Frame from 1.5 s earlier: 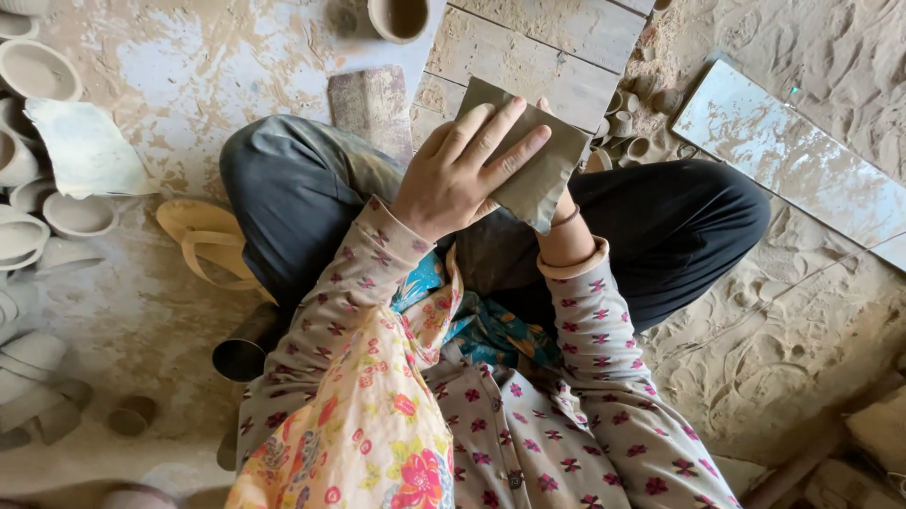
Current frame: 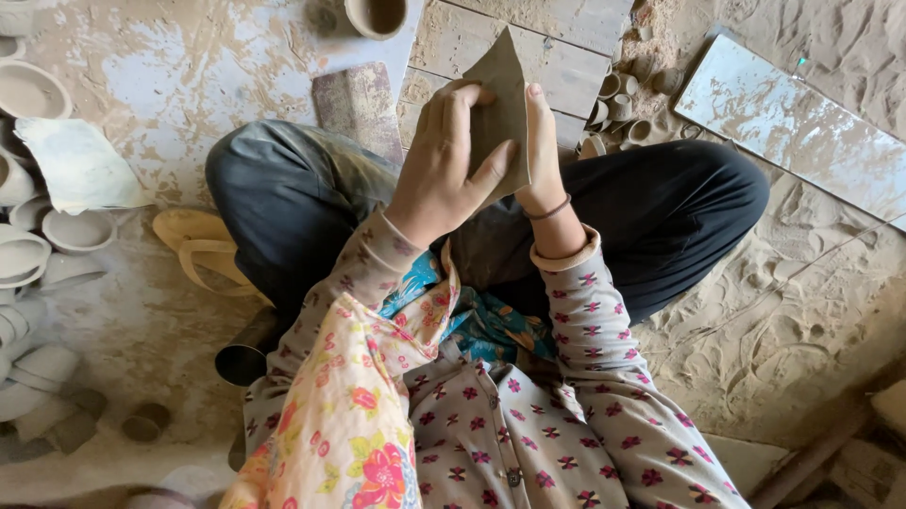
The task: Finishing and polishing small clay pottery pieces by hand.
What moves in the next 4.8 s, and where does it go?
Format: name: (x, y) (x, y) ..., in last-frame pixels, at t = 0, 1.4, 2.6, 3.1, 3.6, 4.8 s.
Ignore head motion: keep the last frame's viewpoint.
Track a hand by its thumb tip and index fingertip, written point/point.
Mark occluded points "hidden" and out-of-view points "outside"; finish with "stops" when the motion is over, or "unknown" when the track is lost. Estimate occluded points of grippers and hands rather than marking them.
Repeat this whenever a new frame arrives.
grey-green sandpaper sheet: (498, 120) (510, 149) (529, 187) (536, 199) (530, 184) (507, 181)
left hand: (511, 147)/(487, 89) (508, 148)/(487, 59) (519, 173)/(510, 114) (531, 229)/(565, 191) (512, 165)/(505, 107) (520, 235)/(544, 202)
right hand: (538, 88)/(494, 87) (527, 84)/(479, 99) (514, 150)/(494, 141) (496, 204)/(482, 155) (514, 143)/(503, 147) (487, 190)/(478, 173)

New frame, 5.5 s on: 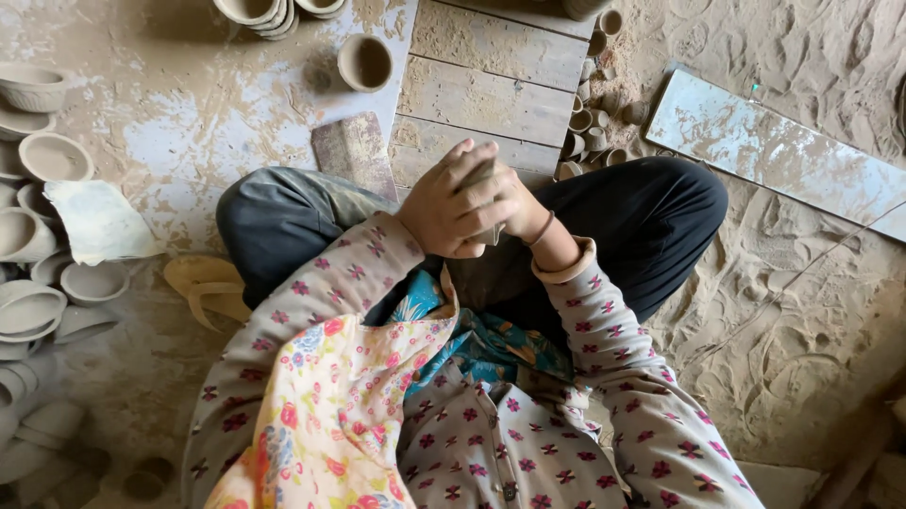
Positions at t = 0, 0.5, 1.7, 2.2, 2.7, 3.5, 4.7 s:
left hand: (500, 247)/(521, 214) (480, 198)/(487, 148) (462, 177)/(463, 141) (505, 243)/(524, 209) (475, 163)/(472, 120) (467, 179)/(456, 131) (464, 182)/(467, 141)
right hand: (471, 211)/(466, 197) (476, 197)/(466, 186) (479, 175)/(481, 176) (473, 219)/(466, 215) (501, 153)/(489, 151) (483, 172)/(470, 169) (479, 169)/(470, 175)

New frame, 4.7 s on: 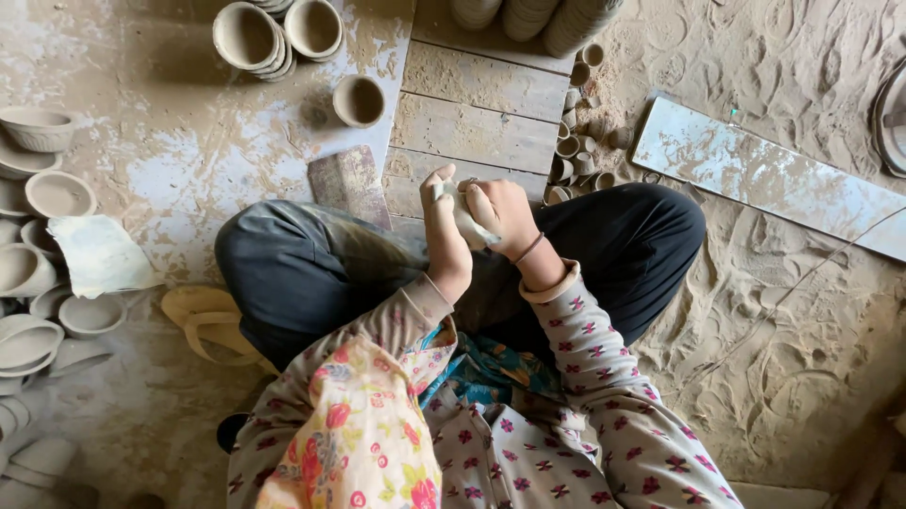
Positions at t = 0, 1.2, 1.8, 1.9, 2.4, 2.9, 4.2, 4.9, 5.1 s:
grey-green sandpaper sheet: (469, 218) (482, 220) (484, 220) (488, 235) (494, 228) (490, 218) (485, 226) (490, 226) (497, 226)
left hand: (454, 200)/(457, 161) (498, 268)/(513, 238) (494, 258)/(511, 229) (496, 256)/(513, 227) (482, 219)/(489, 174) (460, 193)/(462, 161) (479, 214)/(479, 177) (482, 208)/(484, 171) (473, 196)/(475, 161)
right hand: (470, 188)/(462, 194) (469, 232)/(459, 218) (469, 231)/(458, 217) (469, 220)/(463, 207) (484, 216)/(474, 195) (479, 199)/(480, 196) (479, 195)/(481, 200) (480, 202)/(481, 185) (494, 190)/(488, 197)

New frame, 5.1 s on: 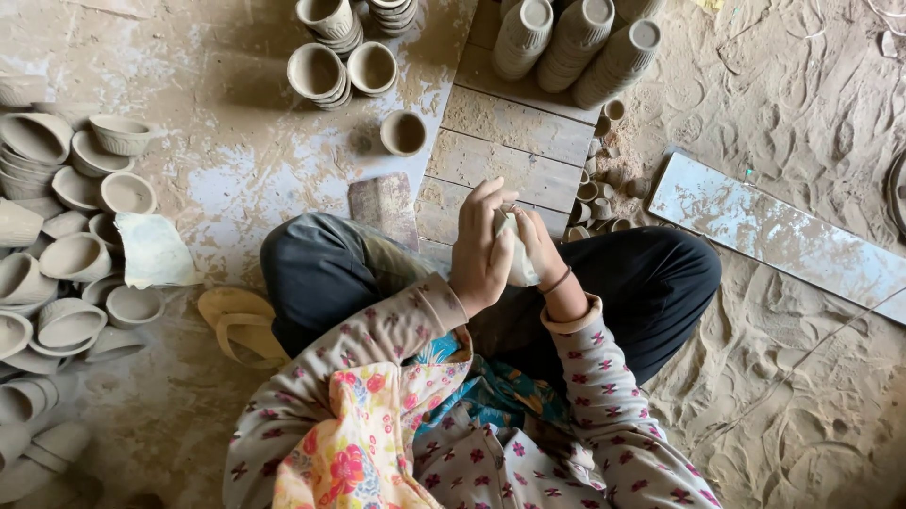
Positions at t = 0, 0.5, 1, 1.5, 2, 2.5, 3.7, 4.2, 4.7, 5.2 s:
grey-green sandpaper sheet: (517, 252) (504, 255) (515, 251) (518, 257) (510, 249) (517, 260) (520, 251) (519, 235) (516, 240) (519, 227)
left hand: (496, 222)/(499, 192) (504, 245)/(511, 215) (520, 284)/(538, 253) (495, 234)/(493, 198) (497, 229)/(500, 203) (523, 282)/(540, 253) (509, 243)/(509, 206) (491, 213)/(494, 193) (519, 227)/(523, 199) (532, 275)/(550, 244)
right hand: (513, 224)/(507, 231) (498, 234)/(497, 223) (493, 256)/(484, 242) (507, 233)/(499, 213) (494, 248)/(500, 223) (498, 248)/(493, 233) (501, 251)/(498, 224) (505, 226)/(506, 209) (509, 217)/(506, 204) (503, 244)/(497, 227)

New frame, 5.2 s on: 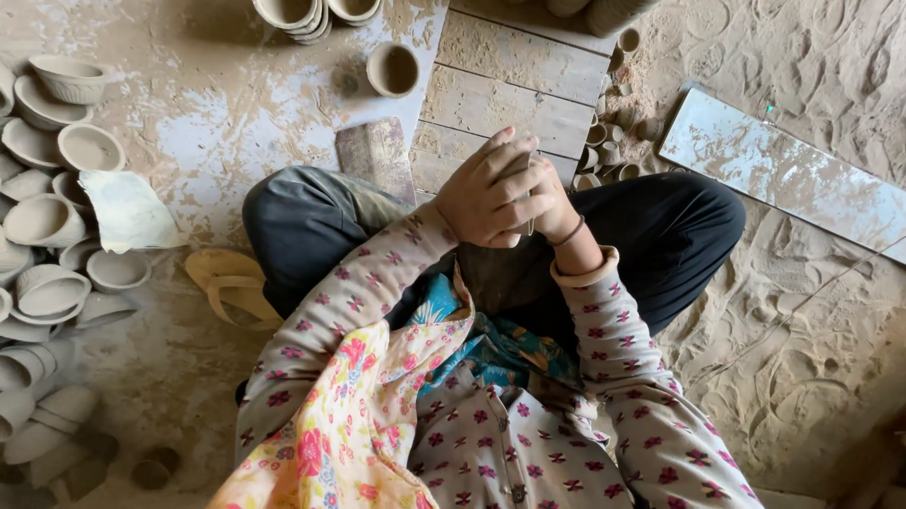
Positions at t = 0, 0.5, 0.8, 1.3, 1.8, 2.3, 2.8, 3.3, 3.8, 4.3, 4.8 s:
grey-green sandpaper sheet: (520, 187) (520, 197) (509, 205) (514, 225) (505, 191) (508, 217) (517, 195) (470, 182) (465, 159) (497, 198) (495, 196)
small patterned clay cup: hidden hidden hidden hidden hidden hidden hidden (557, 170) (527, 164) (520, 176) (519, 172)
left hand: (533, 240)/(553, 206) (526, 217)/(534, 179) (501, 192)/(510, 159) (502, 214)/(514, 174) (484, 170)/(487, 141) (515, 214)/(524, 182) (526, 228)/(544, 190) (444, 156)/(472, 140) (496, 195)/(519, 165) (502, 215)/(522, 184) (513, 207)/(523, 183)
right hand: (501, 203)/(495, 184) (496, 213)/(494, 198) (510, 173)/(507, 180) (497, 211)/(481, 196) (506, 175)/(500, 174) (503, 189)/(501, 184) (503, 197)/(493, 186) (570, 137)/(524, 155) (547, 130)/(517, 131) (546, 147)/(520, 148) (547, 137)/(523, 142)

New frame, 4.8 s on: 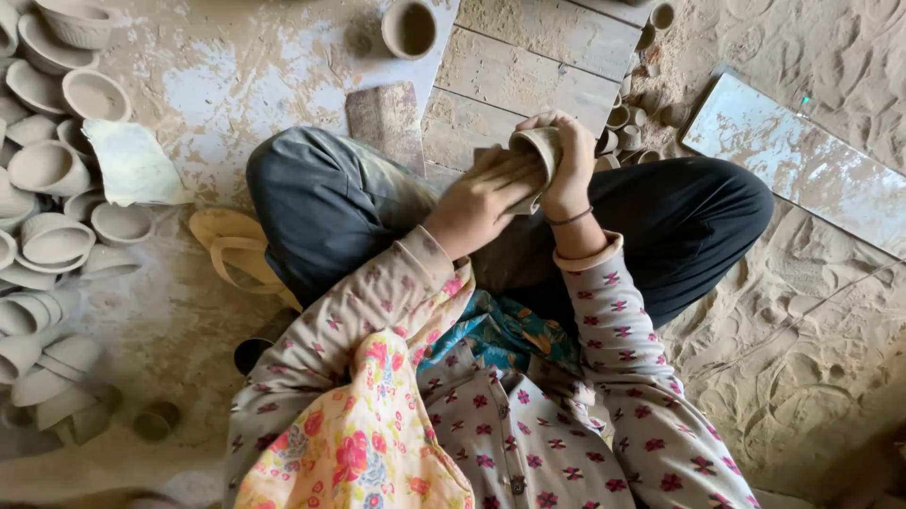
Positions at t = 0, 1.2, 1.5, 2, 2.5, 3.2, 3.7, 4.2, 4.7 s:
grey-green sandpaper sheet: (510, 181) (513, 197) (512, 194) (497, 183) (492, 180) (508, 180) (509, 176) (406, 123) (438, 124)
small patterned clay cup: (537, 156) (523, 164) (523, 159) (512, 165) (512, 158) (518, 152) (516, 150) (540, 123) (526, 106)
left hand: (527, 194)/(540, 169) (514, 193)/(528, 177) (516, 200)/(528, 183) (495, 187)/(506, 161) (494, 185)/(503, 156) (519, 189)/(529, 171) (501, 181)/(511, 167) (411, 127)/(417, 124) (444, 132)/(451, 91)
right hand: (569, 118)/(543, 122) (546, 126)/(522, 137) (549, 122)/(525, 138) (530, 134)/(508, 140) (532, 129)/(509, 146) (546, 114)/(516, 128) (540, 119)/(516, 127) (602, 106)/(537, 73) (575, 92)/(518, 94)

